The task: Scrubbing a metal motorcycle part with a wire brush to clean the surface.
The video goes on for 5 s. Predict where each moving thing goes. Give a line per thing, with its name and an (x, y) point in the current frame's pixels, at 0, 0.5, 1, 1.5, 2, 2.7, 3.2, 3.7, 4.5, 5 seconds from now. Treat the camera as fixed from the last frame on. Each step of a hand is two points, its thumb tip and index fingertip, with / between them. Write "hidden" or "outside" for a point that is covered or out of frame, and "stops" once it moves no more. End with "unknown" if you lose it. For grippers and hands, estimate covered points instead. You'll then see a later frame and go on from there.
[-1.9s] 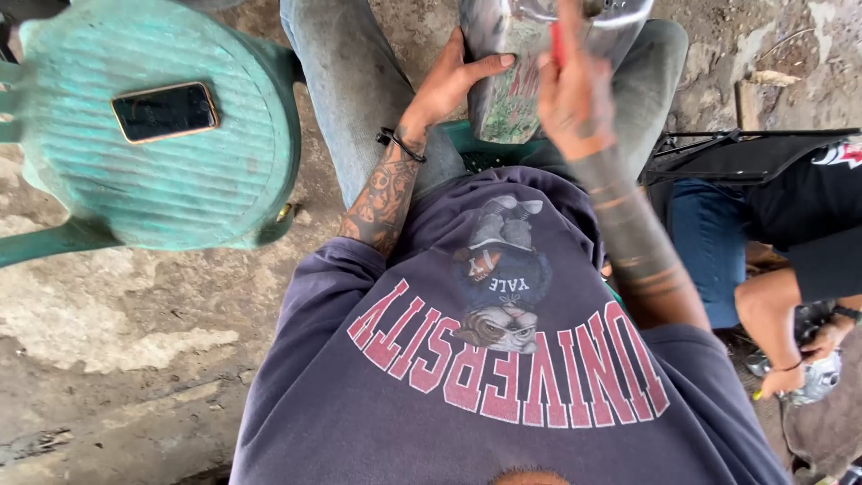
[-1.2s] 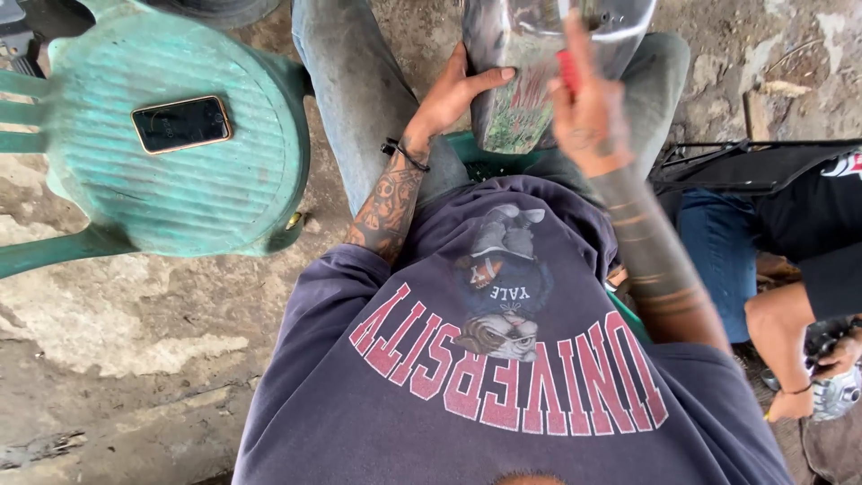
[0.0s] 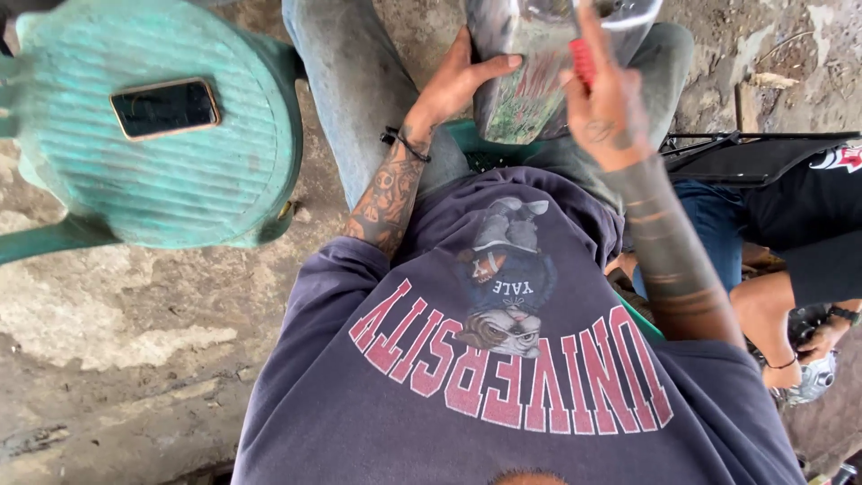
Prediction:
red-handled wire brush: (579, 40) (549, 29) (558, 18) (553, 33) (656, 1) outside outside outside outside outside
metal motorcycle fender: (545, 47) (537, 50) (535, 54) (533, 56) (569, 5) stops
left hand: (516, 61)/(492, 18) (518, 62)/(492, 20) (513, 64)/(493, 23) (512, 69)/(492, 24) (542, 82)/(525, 39) (483, 23)/outside outside (534, 15)/outside unknown
right hand: (566, 68)/(588, 4) (534, 47)/outside (547, 28)/outside (547, 58)/(549, 12) outside/(696, 6) (747, 3)/outside (698, 20)/outside (684, 16)/outside (683, 20)/outside (675, 21)/outside

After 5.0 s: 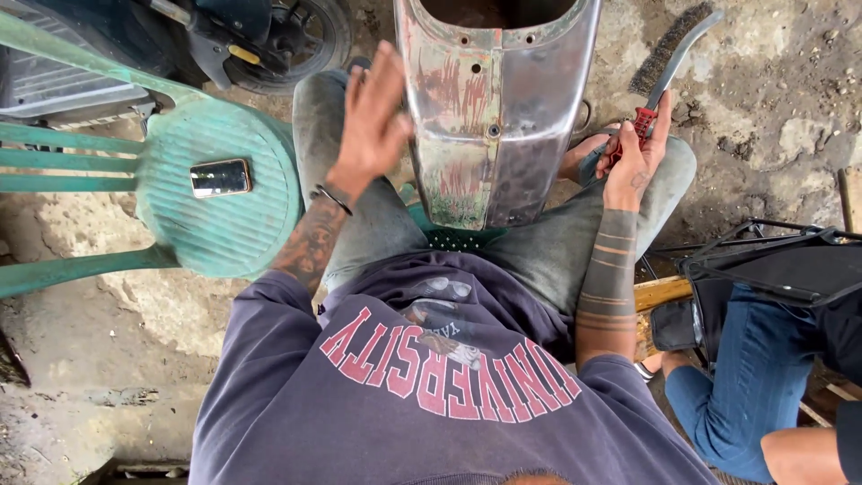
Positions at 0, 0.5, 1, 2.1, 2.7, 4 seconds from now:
red-handled wire brush: (665, 75) (663, 79) (667, 77) (472, 168) (433, 144) (406, 84)
metal motorcycle fender: (493, 97) (493, 97) (493, 97) (491, 118) (483, 116) (484, 113)
left hand: (408, 133)/(401, 72) (393, 84)/(381, 34) (393, 116)/(375, 65) (405, 132)/(419, 122) (405, 128)/(434, 118) (400, 126)/(428, 114)
right hand: (627, 127)/(668, 93) (629, 124)/(670, 95) (630, 122)/(669, 93) (495, 242)/(497, 184) (450, 223)/(458, 169) (426, 152)/(419, 102)

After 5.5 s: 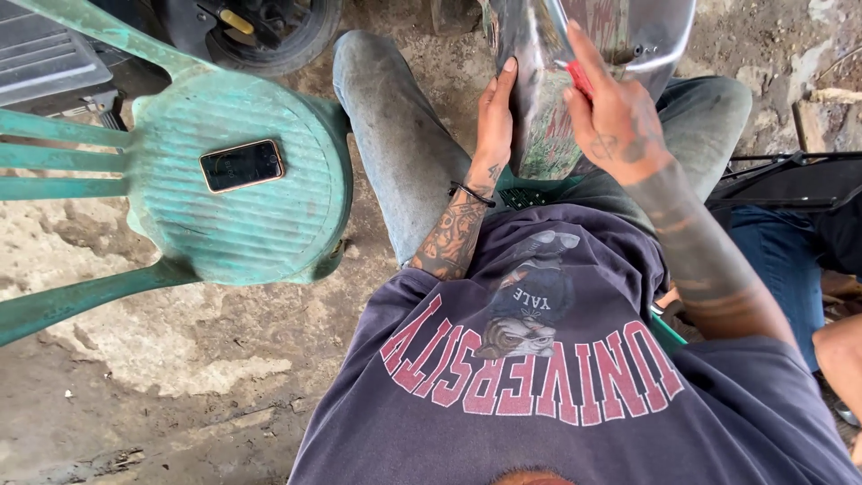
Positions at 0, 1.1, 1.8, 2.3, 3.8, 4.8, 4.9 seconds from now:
red-handled wire brush: (562, 20) (573, 18) (582, 37) (583, 38) (579, 39) (585, 42) (576, 27)
right hand: (570, 89)/(577, 29) (572, 63)/(583, 3) (581, 103)/(594, 52) (580, 106)/(596, 51) (573, 106)/(590, 50) (580, 111)/(596, 60) (575, 97)/(588, 44)

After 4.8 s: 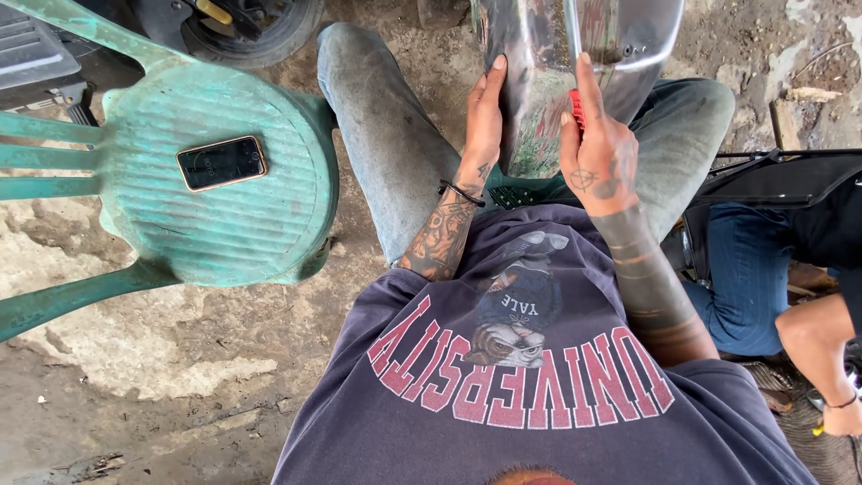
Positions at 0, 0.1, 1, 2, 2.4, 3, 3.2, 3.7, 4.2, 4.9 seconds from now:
red-handled wire brush: (575, 43) (566, 28) (573, 35) (565, 22) (579, 36) (570, 28) (566, 17) (571, 31) (575, 27) (566, 21)
right hand: (569, 112)/(586, 61) (564, 98)/(578, 46) (566, 104)/(584, 51) (560, 91)/(579, 38) (568, 106)/(586, 54) (563, 95)/(583, 40) (561, 87)/(579, 29) (562, 101)/(581, 47) (565, 95)/(586, 42) (560, 91)/(581, 39)

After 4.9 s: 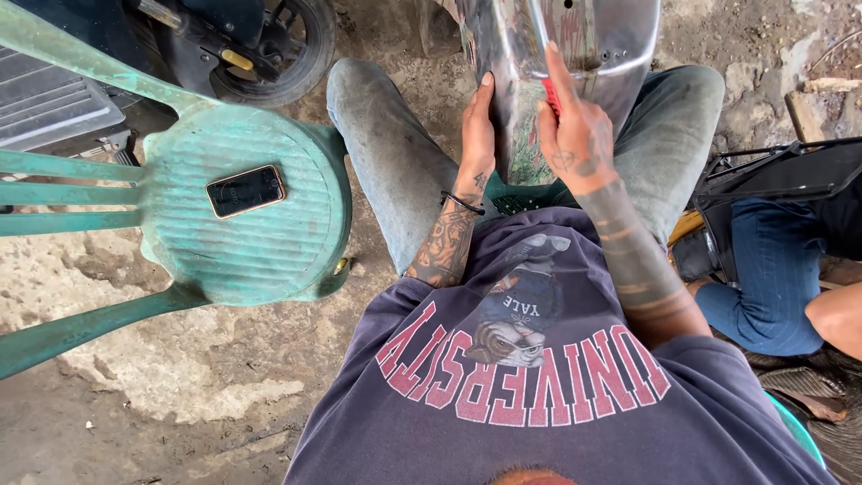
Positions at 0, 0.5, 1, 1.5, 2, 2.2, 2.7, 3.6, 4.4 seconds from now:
red-handled wire brush: (543, 35) (532, 33) (531, 20) (530, 16) (527, 19) (540, 52) (537, 62) (532, 59) (523, 39)
right hand: (546, 99)/(558, 50) (542, 98)/(548, 49) (542, 92)/(546, 39) (539, 85)/(544, 35) (539, 86)/(541, 33) (546, 114)/(551, 65) (544, 123)/(549, 75) (539, 119)/(545, 74) (531, 102)/(538, 55)

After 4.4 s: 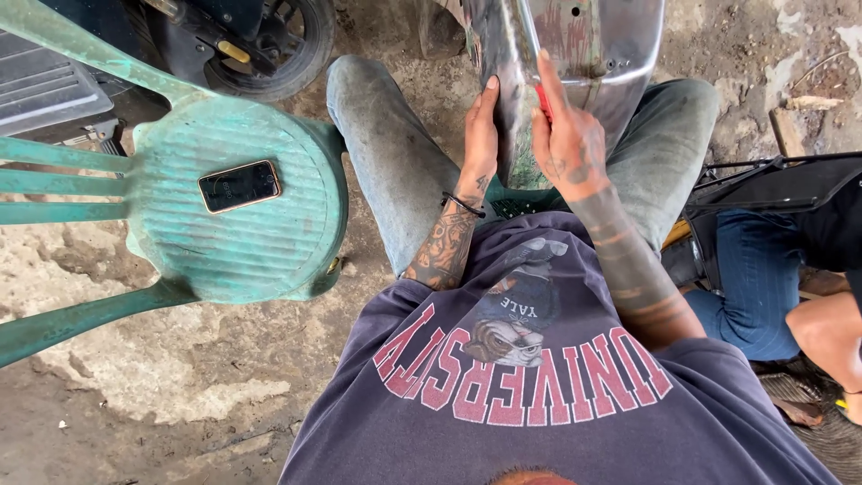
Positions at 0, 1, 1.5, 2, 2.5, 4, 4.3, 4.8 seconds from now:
red-handled wire brush: (535, 43) (548, 51) (548, 55) (552, 66) (551, 62) (543, 46) (546, 57) (543, 65)
right hand: (540, 106)/(549, 60) (549, 112)/(558, 64) (549, 119)/(560, 69) (554, 126)/(564, 79) (553, 122)/(564, 72) (546, 110)/(558, 62) (547, 120)/(558, 72) (545, 126)/(556, 77)

